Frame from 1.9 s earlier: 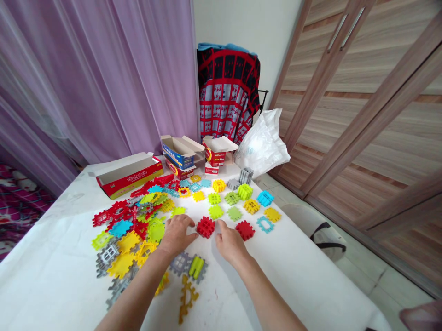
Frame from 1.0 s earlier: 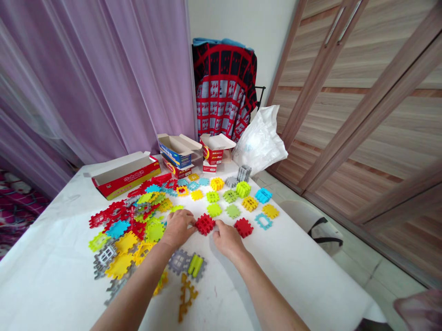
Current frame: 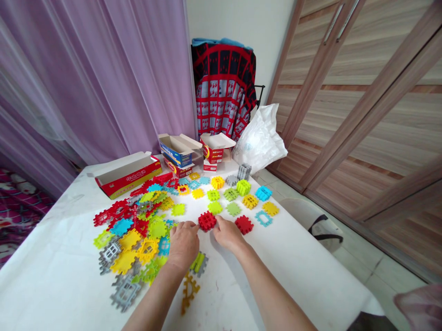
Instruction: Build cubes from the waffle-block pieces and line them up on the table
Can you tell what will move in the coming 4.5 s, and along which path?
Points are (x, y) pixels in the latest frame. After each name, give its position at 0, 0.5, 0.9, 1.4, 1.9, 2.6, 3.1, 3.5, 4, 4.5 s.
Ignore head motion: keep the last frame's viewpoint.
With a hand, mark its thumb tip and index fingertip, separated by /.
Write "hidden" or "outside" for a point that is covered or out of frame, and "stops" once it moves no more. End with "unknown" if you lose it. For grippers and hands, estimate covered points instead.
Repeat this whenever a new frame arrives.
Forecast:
left hand: (194, 236)/(200, 230) (194, 237)/(200, 232) (198, 239)/(202, 235) (195, 237)/(199, 231) (119, 263)/(122, 252) (105, 266)/(112, 255) stops
right hand: (216, 228)/(214, 221) (217, 229)/(215, 219) (219, 230)/(216, 223) (219, 230)/(217, 219) (227, 246)/(220, 242) (213, 237)/(207, 235) (217, 229)/(211, 222) (213, 232)/(192, 218) (210, 231)/(191, 219) (210, 229)/(190, 221)

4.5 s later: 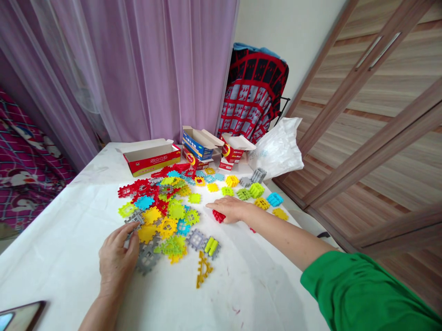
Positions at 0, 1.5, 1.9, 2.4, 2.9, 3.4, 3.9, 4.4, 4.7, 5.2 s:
right hand: (224, 220)/(206, 209) (218, 218)/(232, 203) (219, 219)/(232, 204) (219, 219)/(232, 204) (222, 221)/(234, 207) (223, 223)/(235, 208) (223, 222)/(234, 208) (223, 222)/(234, 207) (224, 223)/(233, 208) (231, 224)/(236, 211)

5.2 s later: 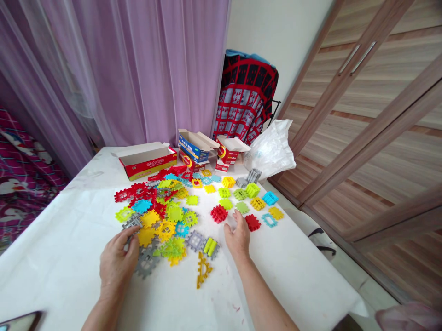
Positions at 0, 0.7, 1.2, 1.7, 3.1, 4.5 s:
lime green square waffle piece: (174, 247) (174, 247) (174, 247) (174, 247) (174, 248) (199, 241)
left hand: (134, 235)/(138, 230) (135, 255)/(139, 246) (153, 262)/(152, 250) (158, 256)/(158, 252) (175, 257)/(171, 251) (203, 249)/(199, 253)
right hand: (229, 224)/(233, 211) (224, 234)/(219, 229) (219, 238)/(214, 237) (218, 237)/(215, 240) (219, 239)/(216, 240) (214, 255)/(213, 229)

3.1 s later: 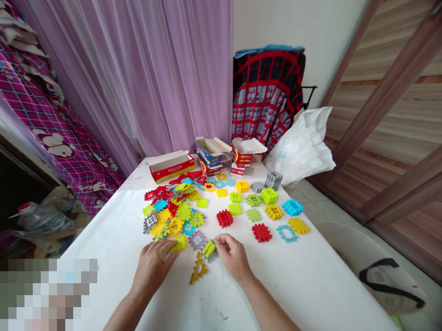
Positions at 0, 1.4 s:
lime green square waffle piece: (179, 243) (193, 240)
left hand: (177, 250)/(177, 245) (192, 248)/(193, 251)
right hand: (217, 242)/(215, 243) (207, 256)/(207, 231)

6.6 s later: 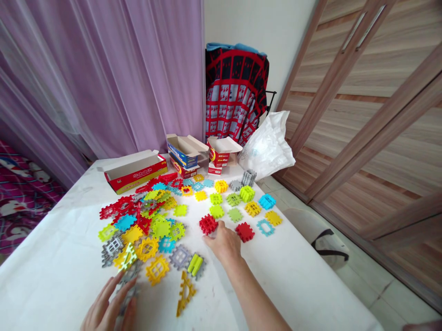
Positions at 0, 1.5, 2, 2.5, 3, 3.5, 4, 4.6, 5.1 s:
right hand: (207, 236)/(218, 228) (212, 241)/(217, 231) (212, 241)/(216, 232) (218, 234)/(216, 227) (232, 210)/(226, 209) (229, 212)/(225, 214) (229, 213)/(225, 215) (217, 211)/(208, 213) (217, 214)/(210, 217)

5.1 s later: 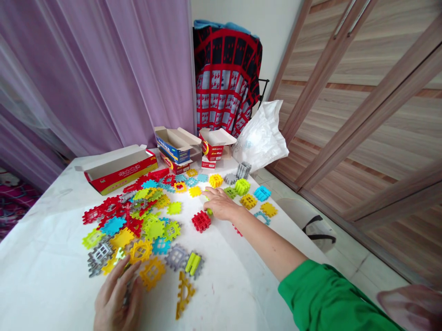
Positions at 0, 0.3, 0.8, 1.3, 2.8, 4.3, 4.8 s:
lime green square waffle piece: (153, 227) (153, 227) (153, 227) (153, 227) (153, 227) (175, 244) (195, 256)
left hand: (136, 282)/(140, 266) (136, 281)/(139, 266) (135, 280)/(138, 266) (136, 278)/(137, 263) (135, 278)/(141, 264) (174, 258)/(172, 262) (193, 268)/(192, 264)
right hand: (212, 210)/(206, 213) (215, 202)/(206, 205) (230, 199)/(224, 198) (228, 208)/(222, 205) (214, 236)/(208, 234) (199, 255)/(192, 234) (202, 267)/(201, 250)

